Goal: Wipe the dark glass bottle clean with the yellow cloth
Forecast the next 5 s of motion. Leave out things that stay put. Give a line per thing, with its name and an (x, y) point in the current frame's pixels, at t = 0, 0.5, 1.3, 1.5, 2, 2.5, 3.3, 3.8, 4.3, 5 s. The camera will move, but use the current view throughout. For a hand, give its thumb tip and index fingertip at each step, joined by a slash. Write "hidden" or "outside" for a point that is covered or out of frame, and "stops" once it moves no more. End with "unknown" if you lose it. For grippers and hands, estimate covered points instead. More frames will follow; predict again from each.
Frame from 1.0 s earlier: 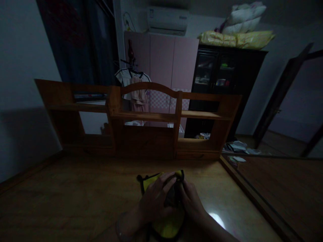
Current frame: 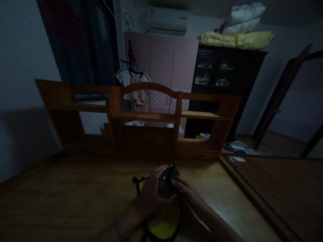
dark glass bottle: (166, 186) (169, 189) (169, 187) (169, 186) (170, 188) (169, 189) (171, 189) (172, 189) (169, 184) (169, 186)
yellow cloth with dark trim: (161, 203) (161, 204) (161, 205) (161, 205) (162, 206) (162, 206) (162, 205) (162, 201) (161, 196) (161, 196)
left hand: (174, 194)/(166, 168) (177, 200)/(173, 174) (175, 196)/(171, 171) (174, 195)/(171, 170) (175, 197)/(172, 172) (175, 200)/(174, 174) (171, 196)/(178, 177) (172, 200)/(177, 175) (173, 192)/(170, 169) (175, 196)/(175, 176)
right hand: (175, 182)/(169, 178) (172, 186)/(170, 184) (173, 182)/(172, 178) (178, 176)/(178, 176) (174, 181)/(173, 180) (174, 188)/(171, 181) (175, 186)/(172, 177) (178, 182)/(175, 177) (180, 177)/(177, 173) (174, 186)/(173, 174)

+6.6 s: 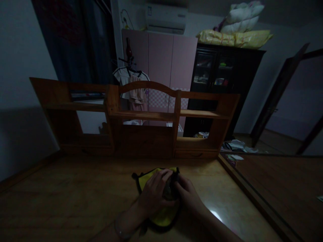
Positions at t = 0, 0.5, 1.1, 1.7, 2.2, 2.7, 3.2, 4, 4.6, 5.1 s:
left hand: (177, 200)/(171, 172) (177, 203)/(173, 174) (178, 204)/(173, 174) (178, 205)/(173, 174) (178, 205)/(173, 174) (178, 205)/(173, 175) stops
right hand: (174, 181)/(170, 175) (172, 184)/(170, 176) (172, 186)/(171, 175) (173, 188)/(171, 176) (172, 187)/(170, 175) (173, 188)/(171, 178) (173, 191)/(171, 179) (170, 188)/(169, 180) (176, 192)/(171, 177) (174, 191)/(171, 178)

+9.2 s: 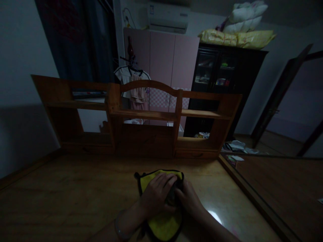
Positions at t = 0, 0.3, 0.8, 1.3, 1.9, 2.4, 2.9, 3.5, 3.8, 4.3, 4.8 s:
dark glass bottle: (172, 194) (172, 194) (171, 193) (171, 192) (170, 185) stops
left hand: (181, 212)/(178, 178) (180, 209)/(177, 179) (179, 208)/(177, 178) (178, 206)/(176, 177) (174, 195)/(170, 171) stops
right hand: (176, 189)/(173, 180) (176, 186)/(171, 181) (176, 184)/(171, 177) (176, 190)/(173, 181) (175, 179)/(177, 171) (176, 177)/(173, 174) (176, 184)/(172, 166) (173, 181)/(177, 175) (173, 182)/(174, 173) (175, 179)/(172, 169) (178, 175)/(173, 174)

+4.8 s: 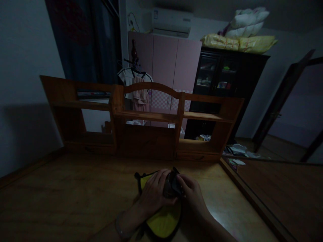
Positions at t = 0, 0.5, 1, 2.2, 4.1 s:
left hand: (175, 197)/(172, 173) (176, 200)/(173, 174) (177, 201)/(174, 175) (177, 202)/(172, 174) (178, 205)/(172, 174)

